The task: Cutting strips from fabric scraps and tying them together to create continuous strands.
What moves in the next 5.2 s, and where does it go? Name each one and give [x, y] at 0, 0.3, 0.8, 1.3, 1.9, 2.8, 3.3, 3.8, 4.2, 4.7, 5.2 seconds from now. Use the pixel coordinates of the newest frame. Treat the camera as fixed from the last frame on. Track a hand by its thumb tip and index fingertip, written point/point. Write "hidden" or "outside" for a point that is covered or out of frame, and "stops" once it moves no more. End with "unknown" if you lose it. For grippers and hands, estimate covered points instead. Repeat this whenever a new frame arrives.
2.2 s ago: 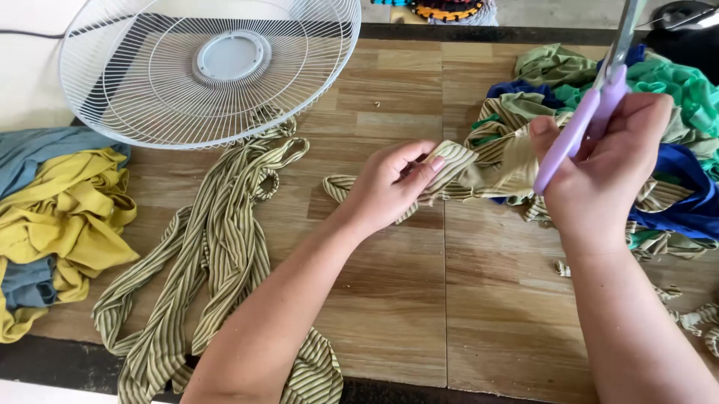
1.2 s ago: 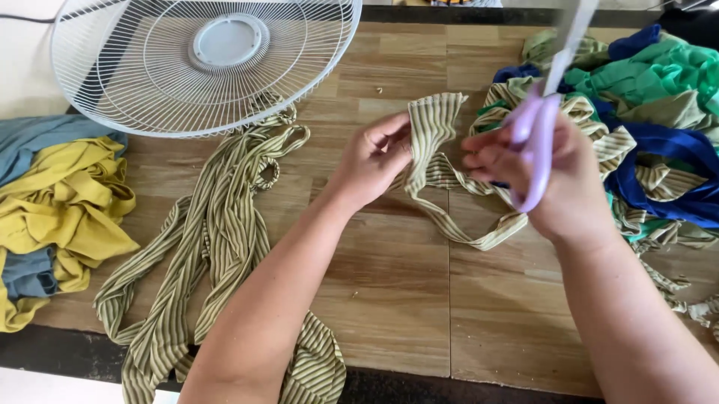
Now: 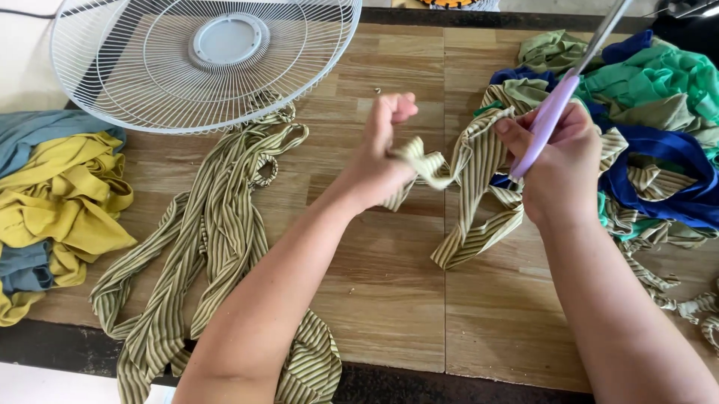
purple-handled scissors: [573, 76] [570, 76] [522, 89] [448, 140] [534, 86] [532, 87] [552, 72] [527, 79] [523, 77] [469, 163] [458, 171]
olive striped fabric strip: [466, 191] [471, 196] [456, 201] [383, 187] [399, 217] [400, 225] [413, 215] [420, 208] [411, 204] [396, 191] [392, 185]
left hand: [423, 159]/[413, 112] [370, 139]/[375, 94] [449, 145]/[449, 145] [334, 78]/[320, 94] [452, 148]/[447, 151] [456, 164]/[442, 160] [433, 173]/[407, 200] [452, 146]/[452, 143] [432, 128]/[429, 138] [393, 90]/[400, 103] [401, 92]/[403, 88]
right hand: [506, 123]/[533, 120] [513, 121]/[531, 119] [457, 141]/[486, 143] [429, 184]/[435, 176] [487, 127]/[507, 125] [472, 133]/[500, 130] [497, 134]/[512, 122] [475, 139]/[496, 122] [485, 135]/[500, 127] [477, 207]/[470, 202] [465, 207]/[458, 214]

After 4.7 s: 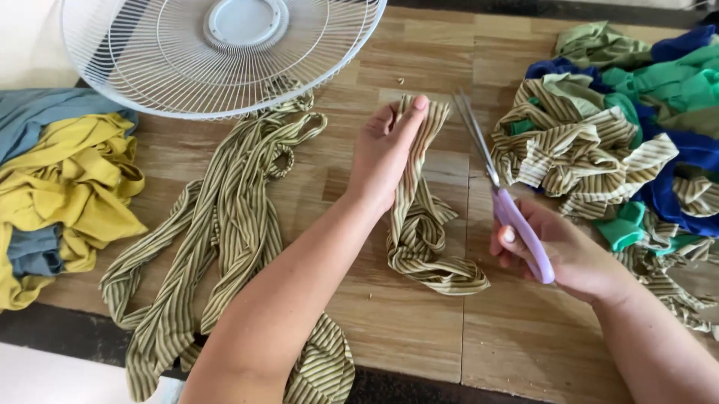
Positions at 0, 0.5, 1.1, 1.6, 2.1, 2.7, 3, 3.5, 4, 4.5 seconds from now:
purple-handled scissors: [497, 186] [484, 194] [482, 187] [481, 194] [479, 200] [478, 198] [477, 196] [486, 188] [487, 193] [486, 195]
olive striped fabric strip: [416, 215] [411, 208] [415, 209] [407, 211] [402, 213] stops
left hand: [420, 105]/[425, 118] [428, 108]/[429, 102] [423, 101]/[444, 108] [417, 95]/[430, 96] [425, 101]/[432, 105] [438, 110]/[441, 103] [426, 105]/[422, 83] [444, 113]/[454, 118] [444, 120]/[445, 126] [435, 128]/[435, 125]
right hand: [504, 236]/[494, 228] [490, 236]/[480, 240] [480, 232]/[481, 244] [477, 241]/[481, 245] [486, 245]/[484, 256] [487, 242]/[479, 248] [490, 240]/[467, 244] [490, 231]/[479, 241] [489, 243]/[489, 241] [487, 245]/[495, 247]

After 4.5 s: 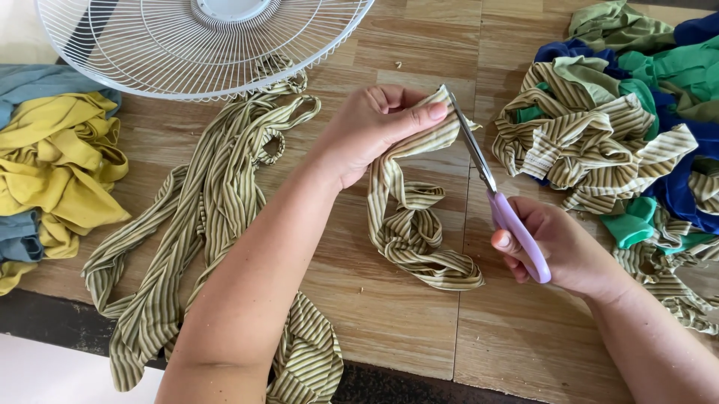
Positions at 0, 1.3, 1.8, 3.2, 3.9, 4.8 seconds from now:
purple-handled scissors: [492, 190] [484, 194] [482, 201] [523, 162] [517, 163] [577, 158]
olive striped fabric strip: [400, 213] [400, 216] [398, 220] [394, 196] [400, 220] [442, 263]
left hand: [439, 117]/[440, 114] [422, 129]/[430, 106] [422, 149]/[427, 79] [316, 61]/[299, 45] [412, 224]/[415, 204] [494, 179]/[502, 100]
right hand: [492, 243]/[500, 244] [497, 251]/[507, 247] [492, 258]/[506, 253] [481, 223]/[503, 196] [476, 212]/[503, 192] [504, 214]/[524, 194]

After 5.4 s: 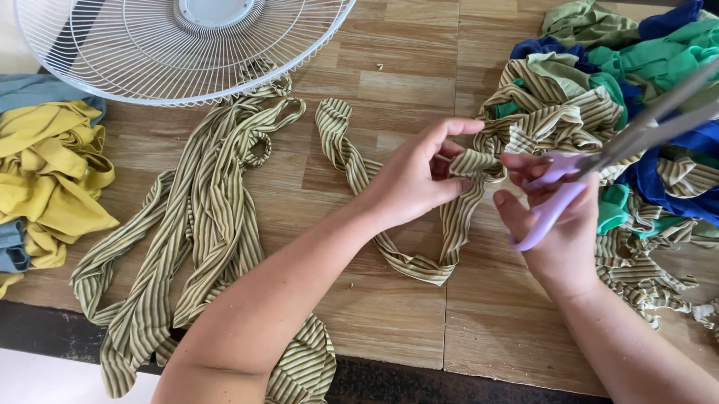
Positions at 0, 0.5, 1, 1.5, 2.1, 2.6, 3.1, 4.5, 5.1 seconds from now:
purple-handled scissors: [584, 167] [526, 175] [571, 141] [578, 138] [477, 168] [448, 192] [460, 184] [468, 185] [475, 186]
olive striped fabric strip: [433, 256] [432, 256] [408, 258] [407, 251] [386, 187] [392, 182] [419, 177] [379, 181] [375, 186]
left hand: [462, 189]/[479, 123] [470, 196]/[492, 141] [461, 220]/[451, 218] [485, 202]/[479, 192] [410, 88]/[415, 90] [392, 85]/[404, 87] [410, 103]/[429, 102] [412, 85]/[420, 103] [425, 104]/[427, 116]
right hand: [502, 204]/[544, 169] [478, 209]/[520, 186] [505, 203]/[519, 176] [505, 193]/[522, 167] [481, 214]/[459, 214] [452, 239]/[433, 239] [451, 231]/[449, 240] [461, 241]/[470, 236] [471, 239]/[480, 239]

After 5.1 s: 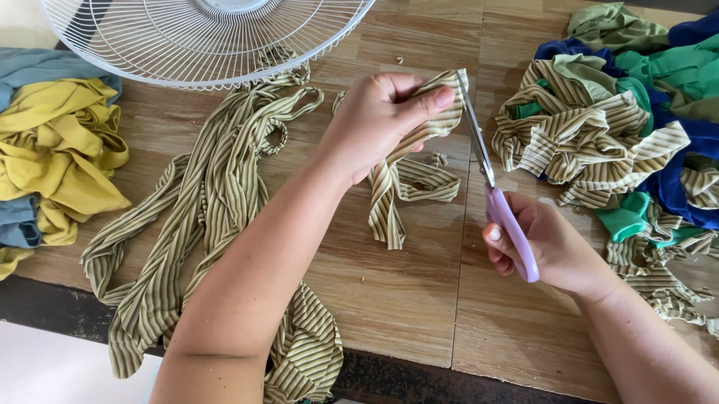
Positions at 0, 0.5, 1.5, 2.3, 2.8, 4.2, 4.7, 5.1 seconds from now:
purple-handled scissors: [491, 183] [485, 183] [487, 199] [489, 190] [600, 148] [598, 143] [599, 139] [611, 137]
olive striped fabric strip: [391, 177] [389, 173] [378, 184] [378, 191] [389, 169] [433, 214] [394, 170] [391, 167]
left hand: [447, 95]/[447, 109] [438, 89]/[438, 99] [440, 133]/[433, 135] [433, 158]/[430, 157] [497, 173]/[496, 164] [501, 190]/[515, 125] [496, 181]/[513, 148] [503, 185]/[519, 129]
right hand: [485, 237]/[493, 237] [480, 242]/[489, 237] [489, 258]/[502, 249] [486, 239]/[500, 237] [515, 195]/[537, 167] [515, 198]/[541, 188] [520, 186]/[540, 183] [524, 184]/[546, 181]

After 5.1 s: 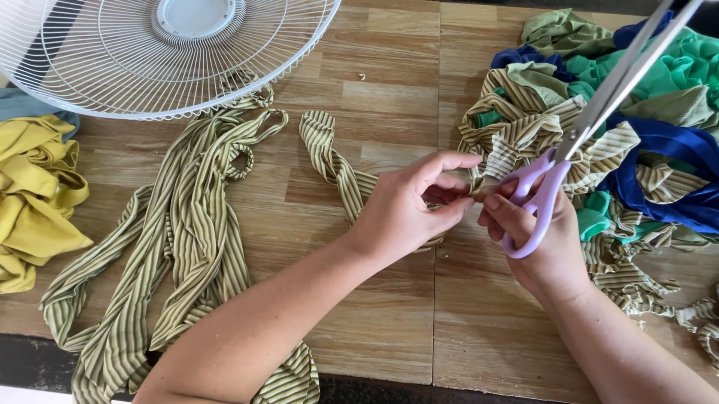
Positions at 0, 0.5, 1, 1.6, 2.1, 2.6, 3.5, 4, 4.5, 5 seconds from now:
purple-handled scissors: [563, 153] [563, 158] [573, 161] [546, 155] [463, 174] [465, 178] [500, 161] [542, 147] [554, 154] [559, 144]
olive striped fabric strip: [359, 191] [359, 194] [361, 194] [389, 237] [394, 218] [396, 220] [398, 237] [397, 238] [400, 242] [405, 244]
left hand: [466, 204]/[475, 152] [468, 195]/[476, 164] [475, 203]/[480, 195] [448, 163]/[433, 150] [427, 157]/[389, 146] [430, 155]/[392, 143] [435, 174]/[426, 177] [448, 195]/[445, 194] [457, 198]/[462, 190] [460, 196]/[462, 189]
right hand: [489, 200]/[508, 195] [481, 203]/[508, 195] [485, 201]/[515, 198] [490, 209]/[493, 180] [458, 214]/[500, 192] [463, 209]/[500, 202] [479, 205]/[492, 188] [501, 197]/[493, 182] [484, 211]/[497, 184] [495, 203]/[503, 183]

